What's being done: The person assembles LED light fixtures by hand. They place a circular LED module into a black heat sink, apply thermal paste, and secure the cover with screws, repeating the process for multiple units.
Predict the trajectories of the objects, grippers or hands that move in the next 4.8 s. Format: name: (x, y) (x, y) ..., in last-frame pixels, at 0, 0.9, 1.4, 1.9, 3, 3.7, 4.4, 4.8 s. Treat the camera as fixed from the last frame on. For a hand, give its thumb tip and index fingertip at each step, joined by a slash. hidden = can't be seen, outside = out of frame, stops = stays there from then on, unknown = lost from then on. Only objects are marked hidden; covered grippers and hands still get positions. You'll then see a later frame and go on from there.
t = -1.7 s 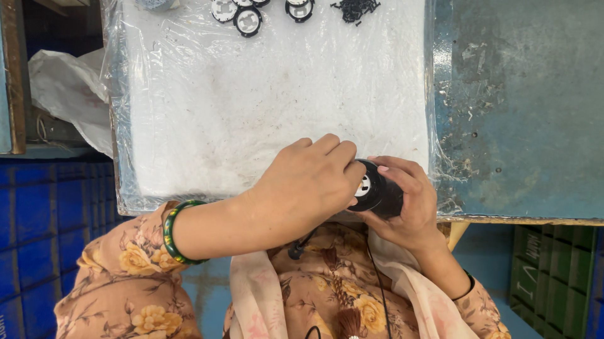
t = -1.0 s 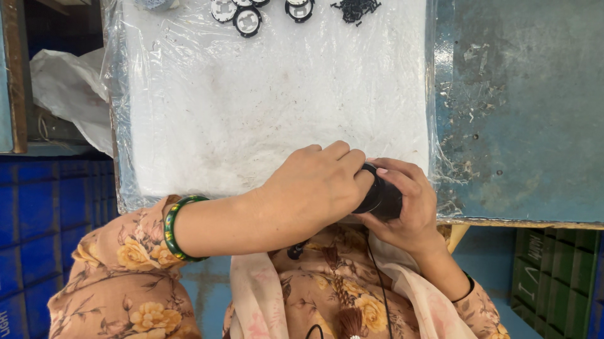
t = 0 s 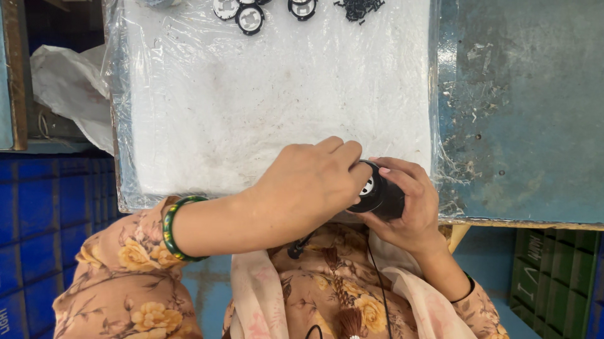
left hand: (345, 193)/(349, 178) (344, 191)/(351, 174) (341, 190)/(352, 173) (356, 196)/(368, 176) (344, 192)/(354, 175) (345, 186)/(354, 168) (348, 191)/(356, 178) (347, 187)/(357, 175)
right hand: (349, 204)/(385, 170) (354, 207)/(364, 180) (349, 204)/(382, 172) (351, 206)/(390, 171) (347, 206)/(383, 171) (352, 205)/(370, 180) (350, 208)/(387, 176) (352, 205)/(385, 174)

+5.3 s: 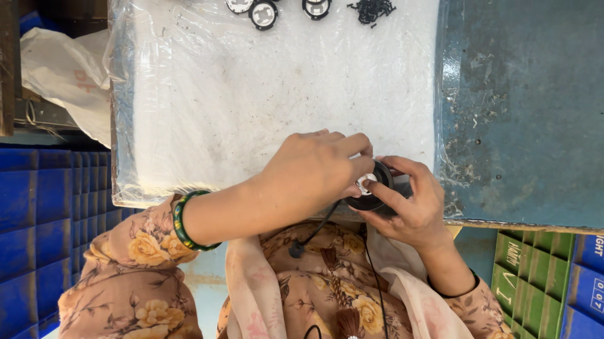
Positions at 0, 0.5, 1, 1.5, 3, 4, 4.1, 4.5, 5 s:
black cylindrical heat sink with LED module and cable: (375, 187) (385, 186) (379, 191) (377, 191) (379, 191) (385, 191) (386, 193) (385, 192) (397, 199)
left hand: (357, 194)/(363, 172) (351, 194)/(352, 180) (351, 195)/(366, 170) (340, 191)/(345, 191) (343, 206)/(356, 198) (357, 205)/(357, 193) (352, 198)/(355, 189) (352, 187)/(354, 180) (366, 197)/(361, 189)
right hand: (358, 205)/(371, 181) (359, 208)/(376, 185) (353, 204)/(390, 174) (355, 207)/(388, 174) (349, 211)/(391, 166) (364, 214)/(392, 170) (365, 213)/(390, 169) (361, 209)/(388, 166) (369, 217)/(389, 176)

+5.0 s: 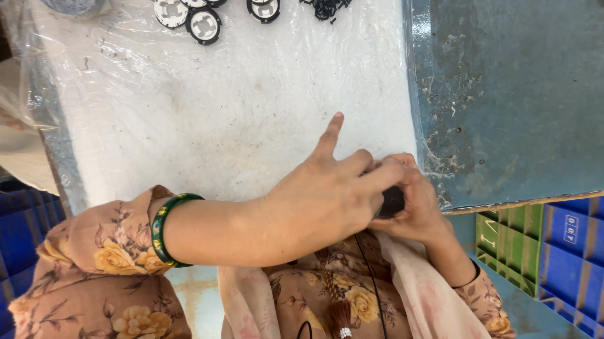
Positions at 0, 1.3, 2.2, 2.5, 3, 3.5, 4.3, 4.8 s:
black cylindrical heat sink with LED module and cable: (389, 200) (391, 208) (403, 221) (402, 221) (398, 215) (378, 207) (374, 207) (380, 208)
left hand: (359, 209)/(351, 200) (347, 212)/(354, 192) (366, 225)/(378, 211) (371, 227)/(402, 213) (355, 216)/(363, 191) (333, 209)/(343, 197) (337, 207)/(347, 189) (341, 217)/(354, 207)
right hand: (362, 216)/(375, 172) (368, 220)/(405, 194) (372, 220)/(396, 192) (373, 218)/(396, 193) (372, 220)/(402, 197) (353, 221)/(392, 192) (344, 220)/(382, 191) (347, 219)/(385, 191)

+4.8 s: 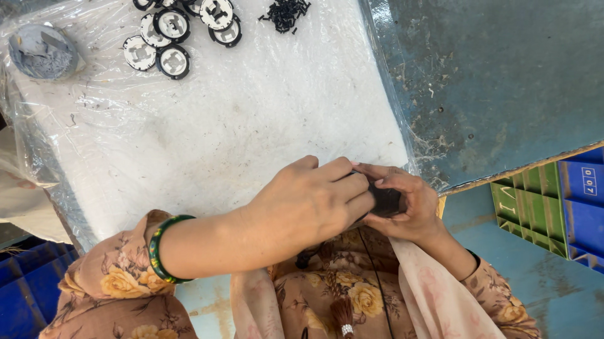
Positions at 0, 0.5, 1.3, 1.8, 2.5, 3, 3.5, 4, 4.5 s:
black cylindrical heat sink with LED module and cable: (381, 199) (392, 203) (385, 200) (378, 198) (382, 196) (386, 200) (394, 203) (392, 198) (402, 205)
left hand: (343, 215)/(354, 202) (353, 209)/(363, 202) (344, 210)/(349, 204) (336, 210)/(346, 198) (344, 208)/(339, 197) (354, 218)/(353, 199) (359, 216)/(362, 194) (354, 219)/(348, 202) (360, 214)/(359, 203)
right hand: (353, 214)/(384, 181) (358, 210)/(388, 183) (361, 215)/(388, 183) (358, 213)/(386, 181) (357, 207)/(387, 173) (364, 204)/(390, 180) (370, 206)/(400, 183) (374, 215)/(402, 187) (379, 216)/(409, 188)

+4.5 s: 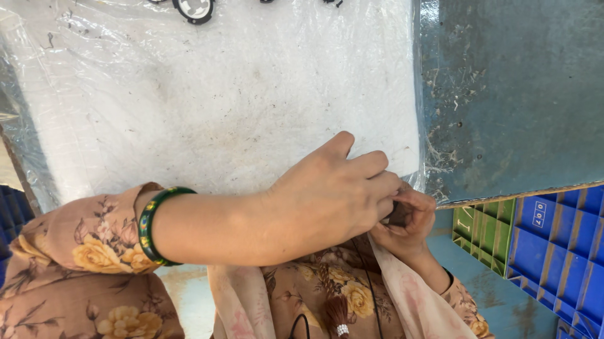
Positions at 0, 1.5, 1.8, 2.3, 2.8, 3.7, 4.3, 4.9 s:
black cylindrical heat sink with LED module and cable: (395, 211) (372, 187) (371, 186) (381, 188) (392, 196) (379, 194) (359, 185) (361, 190)
left hand: (359, 215)/(359, 203) (345, 198)/(352, 159) (344, 197)/(360, 160) (342, 187)/(352, 161) (354, 201)/(365, 180) (348, 197)/(350, 181) (346, 182)/(355, 156) (352, 182)/(356, 161)
right hand: (365, 217)/(400, 195) (342, 203)/(391, 144) (346, 205)/(391, 145) (353, 205)/(396, 149) (360, 204)/(404, 157) (358, 201)/(368, 191) (353, 199)/(361, 190) (364, 202)/(360, 195)

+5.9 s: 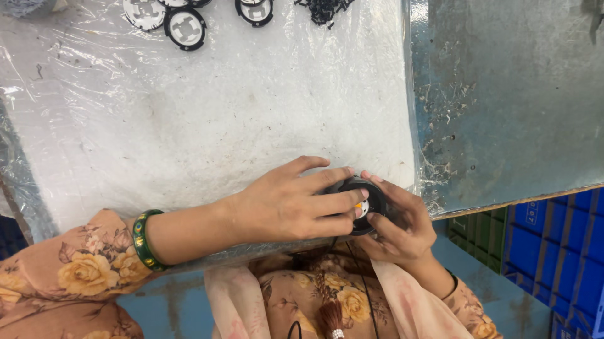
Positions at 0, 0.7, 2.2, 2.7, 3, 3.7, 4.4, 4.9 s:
left hand: (336, 221)/(349, 218) (338, 227)/(356, 221) (331, 227)/(334, 224) (326, 215)/(330, 213) (329, 215)/(336, 215) (341, 224)/(343, 212) (345, 210)/(348, 194) (350, 201)/(350, 205)
right hand: (349, 225)/(371, 213) (353, 224)/(364, 218) (349, 223)/(366, 214) (344, 223)/(365, 212) (344, 225)/(364, 211) (355, 216)/(359, 213) (341, 216)/(392, 200) (341, 218)/(386, 200)

